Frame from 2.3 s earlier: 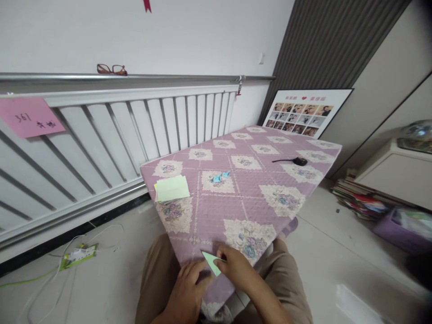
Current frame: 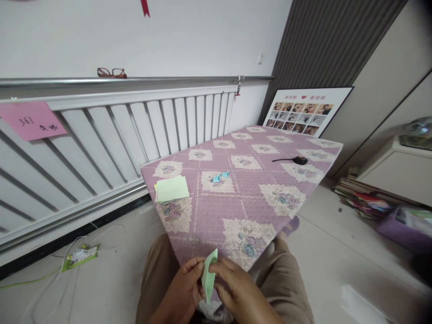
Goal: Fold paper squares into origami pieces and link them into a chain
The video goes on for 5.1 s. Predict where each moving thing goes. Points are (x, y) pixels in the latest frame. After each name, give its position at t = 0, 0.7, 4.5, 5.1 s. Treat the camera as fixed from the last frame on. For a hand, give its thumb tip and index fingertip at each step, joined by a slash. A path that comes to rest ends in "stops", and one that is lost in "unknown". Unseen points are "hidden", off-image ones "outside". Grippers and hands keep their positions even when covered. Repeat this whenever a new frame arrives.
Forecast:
folded light green origami paper: (209, 274) (212, 272) (221, 234) (222, 233)
right hand: (218, 284)/(203, 276) (216, 281)/(218, 289) (224, 225)/(223, 232) (225, 224)/(225, 232)

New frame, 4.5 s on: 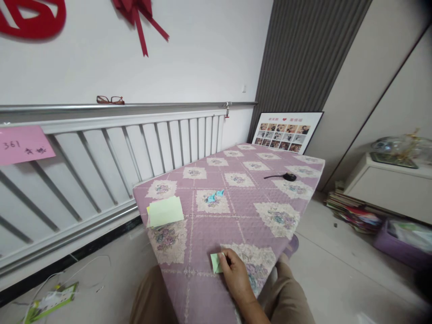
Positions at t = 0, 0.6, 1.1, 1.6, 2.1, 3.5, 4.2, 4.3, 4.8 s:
folded light green origami paper: (217, 263) (218, 262) (226, 259) (230, 229) (233, 207) (231, 197) (231, 197) (231, 197) (235, 199)
right hand: (219, 253)/(219, 261) (221, 251)/(222, 261) (230, 248)/(230, 259) unknown

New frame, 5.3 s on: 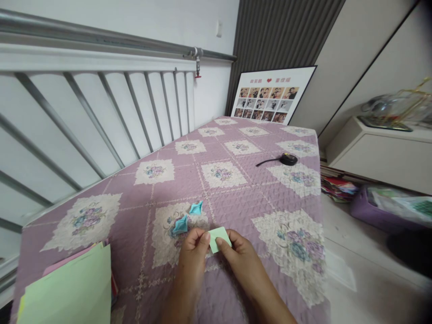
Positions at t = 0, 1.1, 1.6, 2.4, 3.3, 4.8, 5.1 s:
folded light green origami paper: (219, 238) (220, 238) (216, 236) (212, 246) (215, 233) (223, 241) (222, 243)
left hand: (212, 231)/(209, 242) (225, 244)/(223, 244) (218, 240)/(218, 243) (212, 231)/(210, 239) (218, 237)/(218, 244) stops
right hand: (216, 237)/(214, 240) (227, 228)/(230, 235) (219, 236)/(216, 240) (215, 238)/(216, 250) (221, 231)/(220, 243) (226, 230)/(225, 241) (225, 233)/(225, 243)

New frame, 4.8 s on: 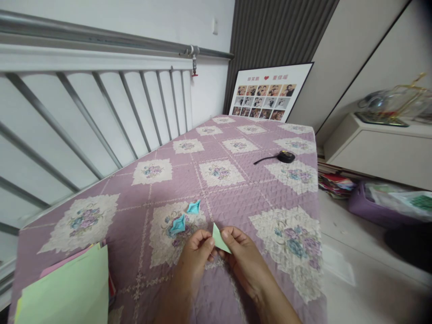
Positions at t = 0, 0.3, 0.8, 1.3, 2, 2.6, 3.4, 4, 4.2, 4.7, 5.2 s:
folded light green origami paper: (219, 239) (219, 241) (219, 242) (217, 243) (215, 241) (211, 237) (216, 237) (215, 238) (215, 238) (212, 233) (213, 233)
left hand: (215, 236)/(214, 242) (213, 236)/(213, 241) (213, 238)/(213, 245) (212, 236)/(210, 241) (211, 234)/(208, 233) (207, 230)/(207, 231) (216, 236)/(216, 238) (215, 242)/(213, 250) (216, 241)/(217, 247) (214, 238)/(214, 244) (214, 238)/(215, 243)
right hand: (222, 228)/(222, 239) (221, 231)/(221, 241) (221, 230)/(220, 241) (219, 229)/(221, 235) (216, 232)/(218, 238) (209, 245)/(208, 244) (218, 231)/(219, 236) (220, 230)/(222, 242) (220, 230)/(221, 242) (219, 234)/(218, 231) (219, 236)/(218, 236)

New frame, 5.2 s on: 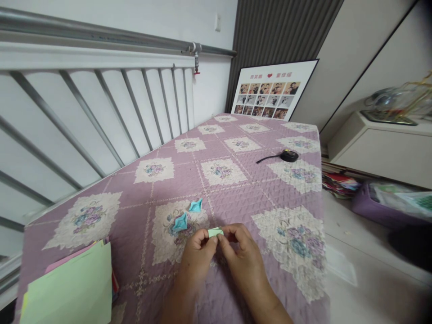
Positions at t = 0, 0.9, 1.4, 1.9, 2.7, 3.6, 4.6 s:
left hand: (217, 236)/(217, 242) (215, 233)/(215, 239) (206, 227)/(210, 236) (211, 228)/(212, 235) (206, 228)/(207, 233) (218, 237)/(218, 239) (218, 237)/(219, 242)
right hand: (222, 235)/(221, 235) (220, 239)/(214, 242) (217, 240)/(208, 235) (218, 233)/(216, 226) (215, 236)/(213, 242) (222, 228)/(221, 236) (222, 230)/(216, 235)

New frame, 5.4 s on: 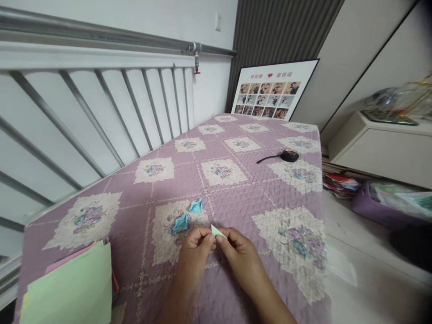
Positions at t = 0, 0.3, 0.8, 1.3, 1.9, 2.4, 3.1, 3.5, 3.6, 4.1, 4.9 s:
folded light green origami paper: (217, 232) (216, 233) (216, 238) (211, 241) (215, 231) (216, 235) (216, 234) (214, 234) (214, 235) (219, 238) (222, 243)
left hand: (215, 234)/(215, 236) (213, 235)/(210, 227) (210, 233)/(211, 231) (210, 234)/(210, 236) (216, 235)/(216, 236) (215, 239)/(215, 246) (215, 237)/(216, 235) (213, 240)/(212, 224) (212, 241)/(211, 224) (212, 239)/(220, 232) (216, 239)/(220, 241)
right hand: (218, 233)/(211, 236) (218, 234)/(212, 241) (215, 239)/(211, 242) (216, 238)/(216, 248) (219, 233)/(220, 243) (219, 234)/(219, 240) (220, 233)/(221, 235) (221, 236)/(221, 239) (221, 237)/(220, 239) (224, 236)/(222, 239) (224, 238)/(225, 244)

